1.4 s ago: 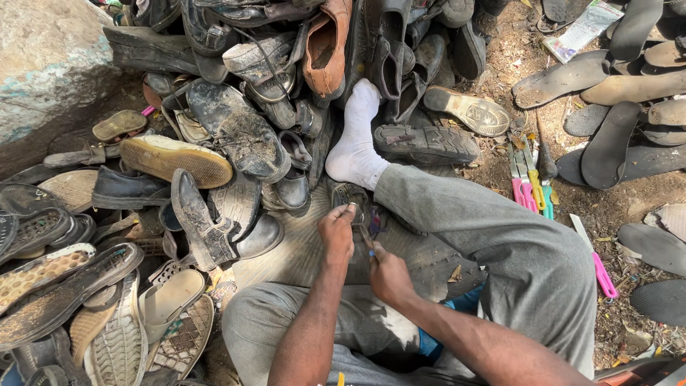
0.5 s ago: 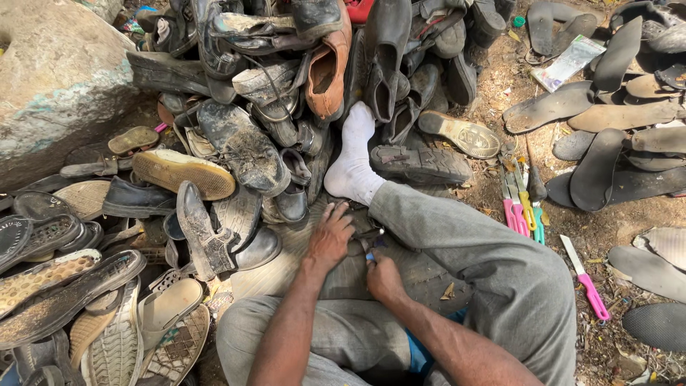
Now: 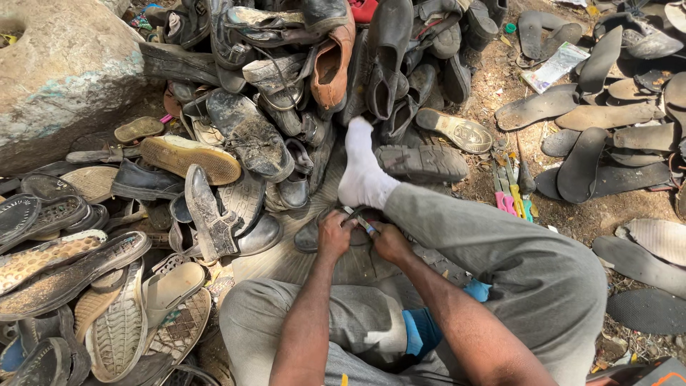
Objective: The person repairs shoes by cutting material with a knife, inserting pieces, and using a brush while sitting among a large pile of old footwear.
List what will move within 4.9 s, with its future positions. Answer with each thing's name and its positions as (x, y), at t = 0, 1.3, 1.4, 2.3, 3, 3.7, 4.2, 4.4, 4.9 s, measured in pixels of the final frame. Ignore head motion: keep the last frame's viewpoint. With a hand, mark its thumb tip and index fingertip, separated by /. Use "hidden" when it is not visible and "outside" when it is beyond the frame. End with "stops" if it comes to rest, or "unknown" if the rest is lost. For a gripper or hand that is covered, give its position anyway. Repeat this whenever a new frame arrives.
blue-handled knife: (366, 225) (350, 234) (354, 237) (358, 241) (357, 259) (345, 279) hidden hidden hidden
black lace-up shoe upper: (327, 233) (328, 203) (334, 202) (317, 208) (315, 209) (317, 219) (301, 207) (297, 208) (304, 207)
left hand: (355, 219)/(350, 220) (344, 228)/(331, 214) (353, 222)/(337, 211) (324, 200)/(330, 213) (322, 201)/(327, 207) (311, 203)/(319, 206) (349, 206)/(337, 185) (339, 208)/(312, 196) (324, 211)/(321, 218)
right hand: (371, 232)/(370, 226) (353, 239)/(352, 233) (354, 239)/(354, 231) (364, 262)/(364, 255) (359, 266)/(360, 267) (347, 288)/(348, 288) (342, 260)/(346, 266) (347, 263)/(347, 254) (345, 216)/(350, 218)

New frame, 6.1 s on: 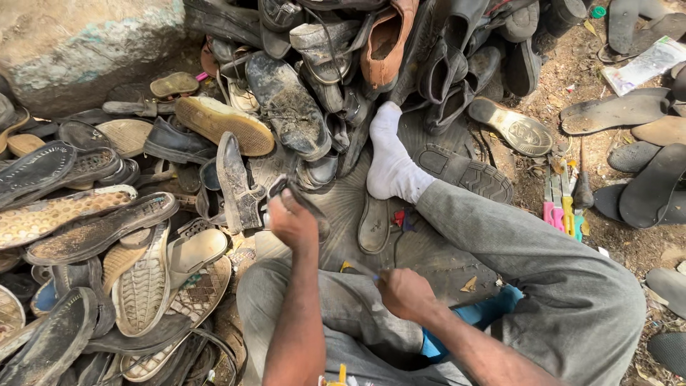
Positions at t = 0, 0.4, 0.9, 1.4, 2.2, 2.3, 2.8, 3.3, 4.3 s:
blue-handled knife: (367, 271) (411, 206) (572, 172) outside (594, 178) (575, 183) (498, 223) outside (492, 192)
black lace-up shoe upper: (298, 204) (389, 221) (499, 175) (654, 230) (523, 196) (514, 205) (459, 217) hidden hidden
small dark shoe sole: (374, 223) (377, 218) (381, 212) (382, 209) (381, 202) (380, 202) (387, 204) (387, 222) hidden
dusty black strap shoe: (239, 187) (239, 187) (239, 187) (239, 187) (239, 187) (239, 187) (239, 187) (239, 187) (238, 172)
left hand: (284, 190)/(286, 197) (382, 203)/(377, 217) (401, 240)/(373, 211) (398, 226)/(372, 212) (389, 212)/(368, 212) (382, 212)/(371, 212) (414, 223)/(408, 225) (384, 222)/(370, 228) (269, 186)/(221, 188)
right hand: (377, 285)/(381, 285) (402, 229)/(412, 225) (523, 195)/(538, 207) (677, 265)/outside (555, 206)/(577, 211) (553, 214)/(570, 219) (469, 239)/(478, 223) outside (488, 210)/(476, 227)

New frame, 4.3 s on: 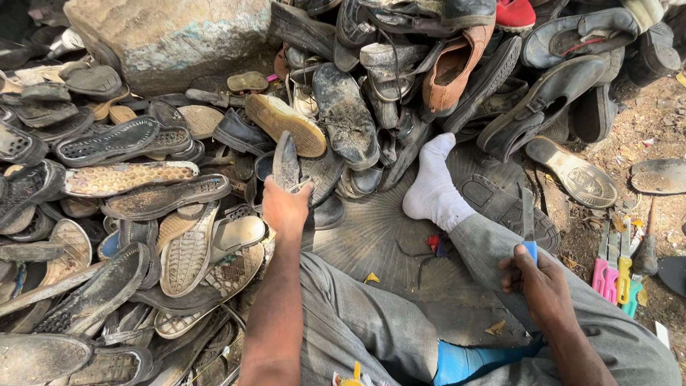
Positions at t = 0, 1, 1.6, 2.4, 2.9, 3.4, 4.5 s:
blue-handled knife: (528, 231) (509, 230) (457, 257) (403, 241) (394, 249) (389, 262) (405, 284)
dusty black strap shoe: (286, 172) (372, 221) (380, 219) (385, 220) (388, 219) (401, 223) (423, 239)
left hand: (311, 189)/(268, 183) (365, 235)/(348, 235) (380, 227)/(379, 219) (388, 233)/(384, 223) (390, 231)/(384, 223) (402, 234)/(398, 224) (406, 269)/(410, 262)
right hand: (522, 248)/(507, 264) (508, 249)/(495, 268) (465, 278)/(478, 296) (417, 261)/(414, 246) (397, 261)/(396, 255) (386, 271)/(389, 263) (405, 292)/(409, 285)

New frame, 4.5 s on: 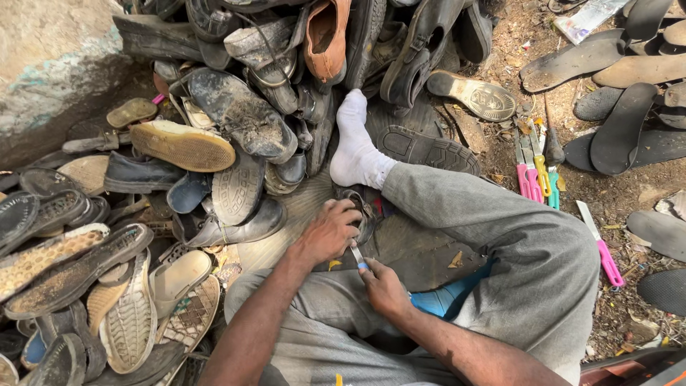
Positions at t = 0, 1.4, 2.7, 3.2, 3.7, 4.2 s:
blue-handled knife: (359, 258) (369, 246) (354, 226) (349, 272) (356, 257) (373, 262)
dusty black strap shoe: (357, 211) (363, 213) (344, 206) (327, 198) (345, 205) (352, 204)
left hand: (353, 245)/(354, 237) (358, 222)/(355, 225) (342, 202)/(339, 205) (319, 189)/(324, 201) (357, 227)/(347, 222) (356, 204)/(357, 204)
right hand: (360, 267)/(364, 258) (366, 251)/(367, 248) (360, 242)/(359, 235) (353, 285)/(350, 280) (357, 262)/(357, 255) (376, 278)/(378, 274)

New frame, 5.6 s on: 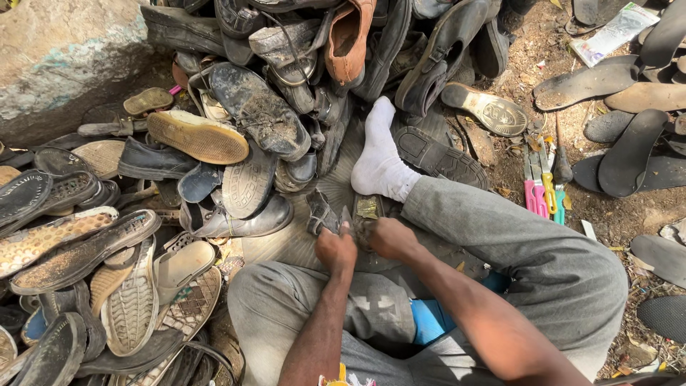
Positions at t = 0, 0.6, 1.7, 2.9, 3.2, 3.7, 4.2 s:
blue-handled knife: hidden (376, 244) (398, 224) (388, 256) stops
dusty black strap shoe: (326, 216) (447, 142) hidden hidden hidden hidden hidden
tan rubber shoe sole: (198, 137) (198, 137) (201, 136) (350, 231) (306, 202) (297, 214) (331, 209)
cream shoe upper: hidden hidden hidden (364, 260) (363, 245) (408, 302) hidden
left hand: (345, 223)/(336, 233) (474, 252)/(443, 192) (223, 144)/(183, 139) (336, 233)/(344, 239) (262, 183)/(272, 186) (254, 192)/(252, 202) (293, 190)/(297, 188)
right hand: (370, 232)/(368, 230) (403, 269)/(399, 266) (413, 240)/(409, 224) (355, 283)/(361, 237) (369, 263)/(369, 260) (440, 328)/(438, 327) (488, 262)/(495, 246)

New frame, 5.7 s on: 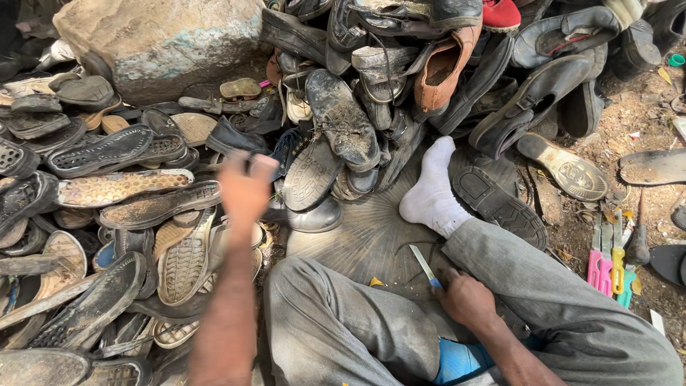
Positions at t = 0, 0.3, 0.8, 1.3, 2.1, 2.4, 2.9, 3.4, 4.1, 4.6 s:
blue-handled knife: (428, 270) (437, 280) (447, 251) (467, 251) (442, 275) (418, 263) (406, 247) (401, 242) (404, 287) (423, 289)
black shoe with worn grey sole: (311, 174) (314, 168) (373, 225) (394, 245) (388, 233) (390, 234) (393, 230) (397, 229) (406, 234) (427, 242)
left hand: (265, 162)/(245, 153) (323, 197)/(299, 157) (371, 254)/(387, 252) (369, 242)/(371, 233) (380, 243)/(377, 239) (381, 244)/(381, 254) (385, 243)/(381, 254) (385, 241)/(382, 247) (399, 251)/(392, 250) (423, 254)/(426, 255)
right hand: (431, 282)/(442, 268) (442, 294)/(448, 287) (450, 276)/(453, 269) (462, 268)/(466, 263) (449, 280)/(453, 277) (422, 264)/(428, 261) (408, 262)/(409, 258) (400, 261)/(403, 249) (400, 292)/(401, 296) (412, 290)/(412, 293)

